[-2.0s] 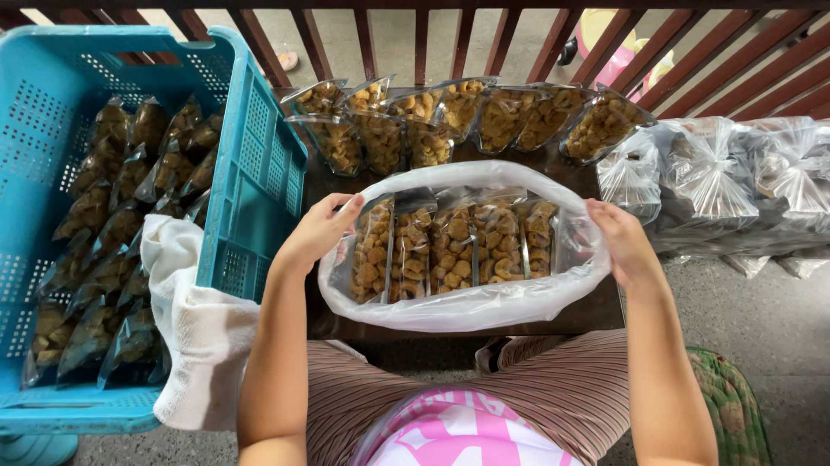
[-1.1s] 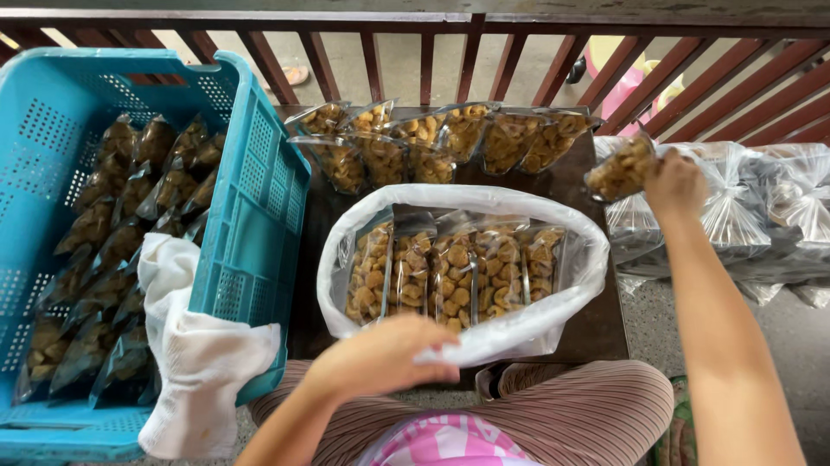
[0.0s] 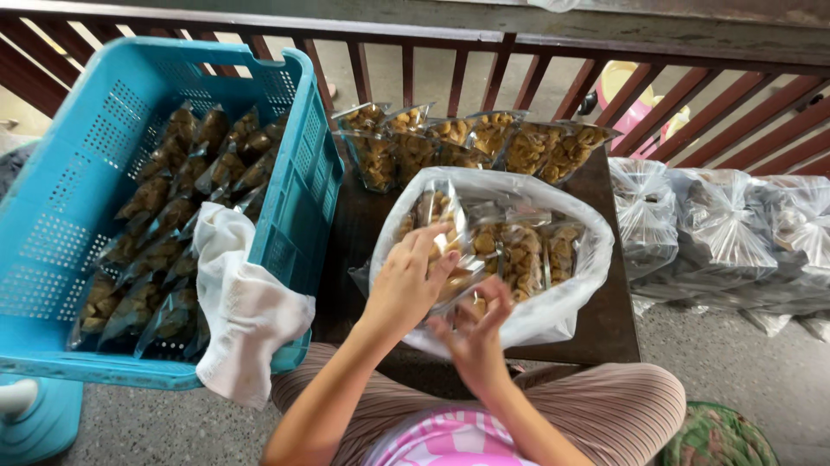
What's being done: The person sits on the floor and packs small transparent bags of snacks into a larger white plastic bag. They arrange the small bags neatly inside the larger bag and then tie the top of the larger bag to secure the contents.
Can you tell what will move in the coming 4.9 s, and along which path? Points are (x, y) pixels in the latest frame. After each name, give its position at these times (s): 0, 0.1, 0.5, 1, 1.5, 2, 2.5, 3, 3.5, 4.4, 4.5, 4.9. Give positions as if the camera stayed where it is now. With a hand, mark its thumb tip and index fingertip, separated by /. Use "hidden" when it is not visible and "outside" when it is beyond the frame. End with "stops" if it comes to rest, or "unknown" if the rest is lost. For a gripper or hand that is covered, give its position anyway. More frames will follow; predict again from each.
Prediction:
clear snack pouch: (445, 246) (432, 248) (434, 250) (431, 242) (441, 246) (427, 254) stops
clear snack pouch: (460, 158) (460, 158) (460, 158) (474, 138) (521, 245) (477, 253) (479, 254) (477, 255) (493, 268) (496, 264) (498, 262) (499, 257)
clear snack pouch: (415, 155) (415, 155) (415, 155) (415, 155) (415, 155) (415, 155) (411, 150) (462, 132) (572, 267) (540, 269) (541, 270) (547, 261)
left hand: (454, 255)/(444, 229) (466, 257)/(449, 222) (458, 273)/(460, 240) (456, 265)/(460, 233) (463, 256)/(462, 209) (500, 253)/(492, 217) (505, 253)/(483, 218) (506, 253)/(483, 222) (516, 247)/(488, 230) (556, 281)/(546, 251) stops
right hand: (431, 321)/(491, 276) (417, 346)/(448, 293) (492, 172)/(495, 159) (515, 122)/(522, 130) (503, 313)/(558, 281) (465, 358)/(486, 303) (421, 150)/(428, 133) (524, 129)/(525, 127) (553, 329)/(620, 293) (549, 371)/(548, 351) (566, 379)/(562, 367) (600, 154)/(618, 112)

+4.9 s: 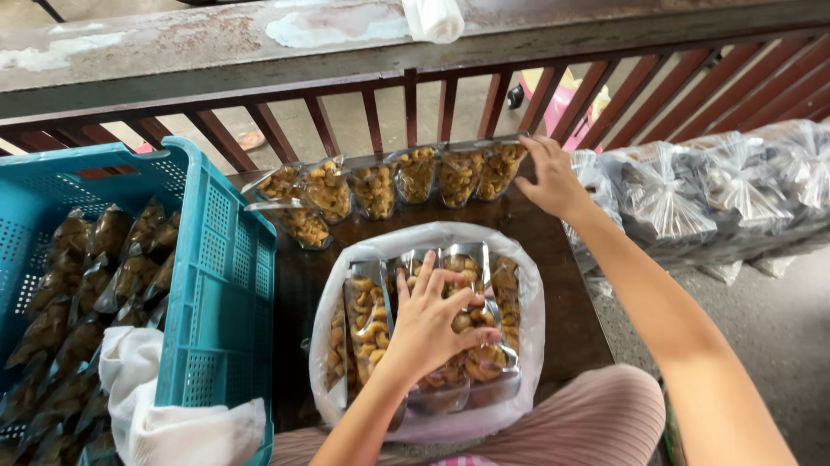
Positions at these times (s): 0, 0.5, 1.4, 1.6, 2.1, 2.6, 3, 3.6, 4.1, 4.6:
large white plastic bag: (428, 330) (428, 330) (428, 330) (431, 332) (436, 323) (432, 324) (439, 330) (443, 343) stops
clear snack pouch: (480, 317) (474, 311) (480, 342) (482, 333) (482, 333) (482, 333) (473, 332) (481, 317) (474, 315) (474, 315)
clear snack pouch: (502, 168) (536, 196) (518, 317) (528, 321) (517, 312) (517, 312) (517, 315) (527, 303) stops
clear snack pouch: (302, 225) (302, 225) (302, 225) (302, 225) (302, 225) (302, 225) (302, 225) (302, 225) (300, 222) (419, 239)
left hand: (497, 341)/(478, 304) (493, 335)/(475, 302) (481, 326)/(462, 300) (488, 236)/(488, 222) (514, 217)/(518, 219) (520, 216)/(524, 215) (487, 281)/(519, 258) (530, 339)/(535, 290) (275, 209)/(280, 191) (294, 279)/(299, 275)
right hand: (517, 179)/(522, 136) (570, 172)/(575, 176) (508, 397)/(552, 360) (518, 390)/(562, 340) (523, 372)/(544, 331) (521, 374)/(537, 329) (590, 358)/(558, 326) (560, 365)/(559, 342) (685, 398)/(677, 379) (468, 382)/(461, 314)

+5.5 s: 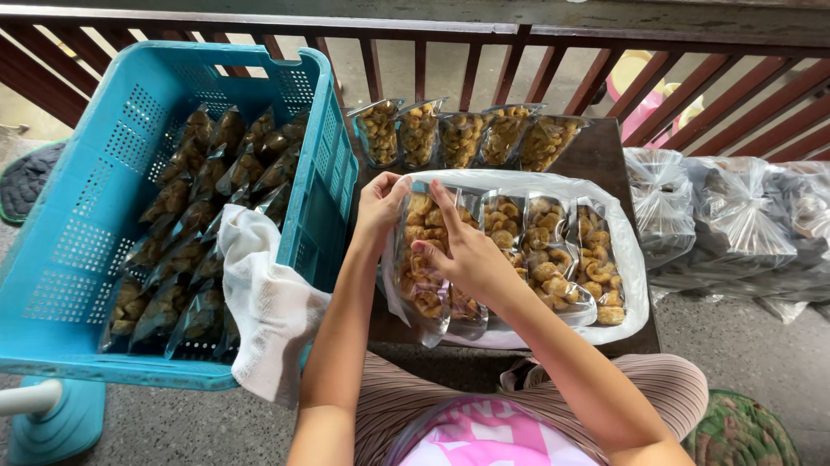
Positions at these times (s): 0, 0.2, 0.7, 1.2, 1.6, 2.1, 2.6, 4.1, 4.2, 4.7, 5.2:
clear snack pouch: (421, 259) (420, 259) (420, 252) (416, 250) (420, 246) (425, 235) stops
clear snack pouch: (419, 132) (419, 132) (419, 132) (419, 132) (419, 132) (419, 132) (419, 133) (447, 242) (458, 236) (461, 246) (466, 242)
clear snack pouch: (460, 138) (460, 138) (460, 138) (460, 138) (460, 138) (460, 138) (460, 138) (460, 138) (460, 138) (460, 138) (503, 110)
left hand: (406, 179)/(410, 184) (412, 174)/(412, 180) (406, 282)/(385, 246) (392, 288)/(379, 248) (406, 256)/(387, 244) (401, 112)/(399, 108) (385, 83)/(375, 91) (460, 210)/(465, 175) (487, 218)/(496, 190) (490, 227)/(501, 198) (490, 223)/(502, 191)
right hand: (412, 246)/(436, 177) (410, 240)/(424, 185) (415, 323)/(412, 277) (427, 331)/(435, 327) (441, 353)/(414, 327) (611, 324)/(598, 285) (543, 276)/(565, 203) (431, 270)/(453, 224) (439, 275)/(456, 247) (500, 126)/(496, 99) (527, 64)/(530, 66)

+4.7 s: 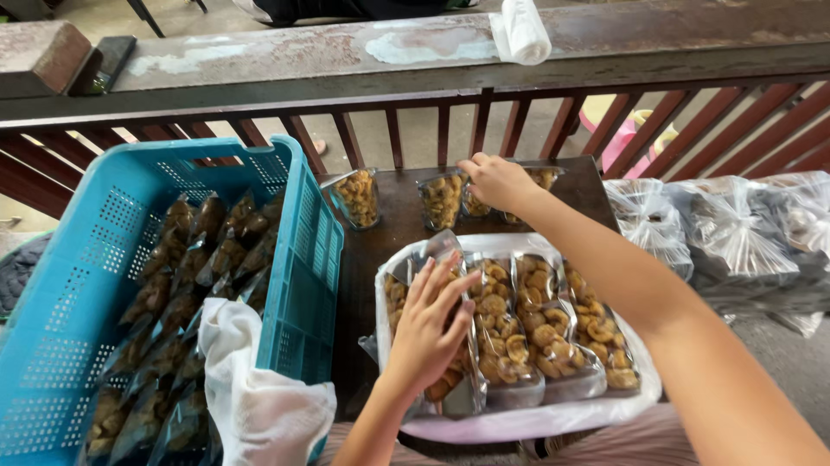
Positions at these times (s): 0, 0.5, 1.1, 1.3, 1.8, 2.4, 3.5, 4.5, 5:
clear snack pouch: (445, 324) (449, 319) (446, 324) (449, 319) (454, 310) (454, 308) (472, 322) stops
clear snack pouch: (441, 201) (471, 171) (506, 341) (508, 337) (513, 319) (508, 313) (515, 307) (532, 301) (535, 309)
clear snack pouch: (476, 197) (476, 197) (476, 197) (476, 197) (476, 197) (515, 121) (575, 325) stops
clear snack pouch: (534, 185) (534, 185) (534, 185) (534, 185) (534, 185) (534, 185) (534, 185) (705, 257) (613, 337)
left hand: (468, 308)/(475, 274) (467, 304)/(475, 269) (516, 334)/(510, 284) (548, 362)/(533, 284) (538, 336)/(521, 277) (532, 331)/(519, 276) (570, 349)/(592, 306) (584, 426)/(595, 307) (573, 435)/(586, 296)
right hand: (470, 188)/(461, 163) (483, 133)/(487, 134) (506, 233)/(518, 238) (506, 243)/(503, 246) (510, 178)/(502, 153) (568, 93)/(575, 104) (590, 196)/(592, 176) (762, 170)/(748, 186) (606, 240)/(613, 237)

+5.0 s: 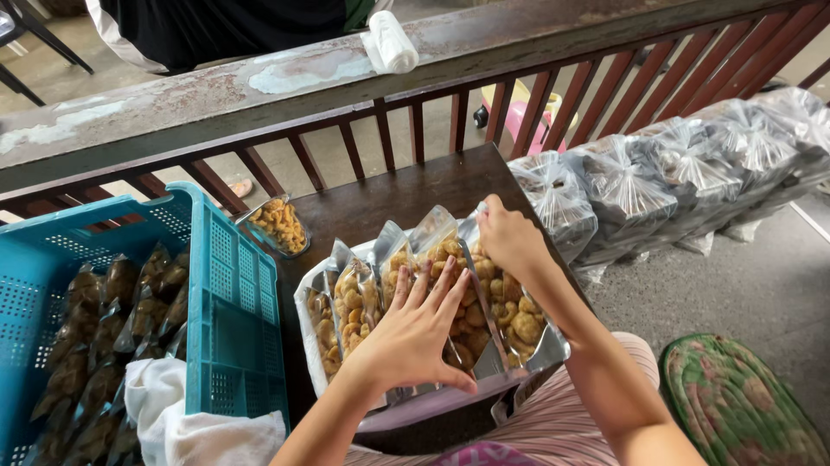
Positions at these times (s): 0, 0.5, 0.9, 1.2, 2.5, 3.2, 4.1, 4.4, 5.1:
large white plastic bag: (428, 324) (428, 324) (428, 324) (428, 324) (423, 313) (434, 306) (420, 299) stops
clear snack pouch: (454, 295) (458, 290) (456, 286) (454, 282) (447, 289) (446, 286) (413, 286) stops
clear snack pouch: (510, 298) (510, 283) (515, 295) (511, 281) (501, 284) (500, 283) (467, 266) stops
clear snack pouch: (279, 225) (279, 225) (279, 225) (279, 225) (279, 225) (279, 225) (276, 232) (273, 214) (387, 328)
left hand: (475, 395)/(459, 267) (488, 385)/(477, 295) (512, 399)/(517, 298) (522, 382)/(512, 302) (508, 386)/(524, 307) (521, 366)/(520, 300) (269, 214)/(252, 195) (234, 190)/(235, 188) (294, 214)/(290, 195)
right hand: (479, 213)/(487, 209) (479, 191)/(482, 188) (483, 211)/(486, 213) (496, 202)/(488, 223) (513, 209)/(505, 202) (569, 290)/(561, 299) (641, 416)/(632, 410) (627, 370)/(610, 350) (330, 308)/(320, 217)

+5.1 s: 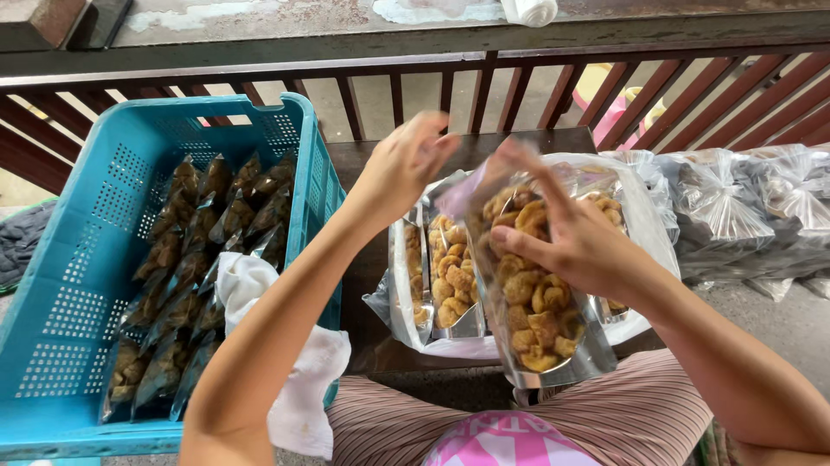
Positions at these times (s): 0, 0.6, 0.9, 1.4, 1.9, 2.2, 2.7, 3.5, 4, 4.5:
large white plastic bag: (529, 256) (517, 256) (524, 259) (505, 259) (508, 259) (505, 261) (499, 258) (512, 228) (503, 221) (530, 268)
clear snack pouch: (529, 274) (416, 264) (420, 264) (414, 258) (416, 250) (413, 248) (413, 248) hidden hidden hidden
left hand: (449, 146)/(445, 128) (391, 208)/(391, 212) (388, 255)/(395, 264) (374, 261)/(386, 238) (371, 249)/(376, 222) (368, 249)/(372, 230) (351, 247)/(355, 223) (150, 151)/(117, 104) (444, 261)/(446, 250) (136, 263)/(211, 152)
right hand: (488, 239)/(497, 151) (380, 219)/(393, 193) (394, 224)/(414, 196) (387, 238)/(414, 202) (383, 268)/(384, 225) (460, 256)/(447, 228) (647, 195)/(634, 199) outside (575, 243)/(617, 169) outside

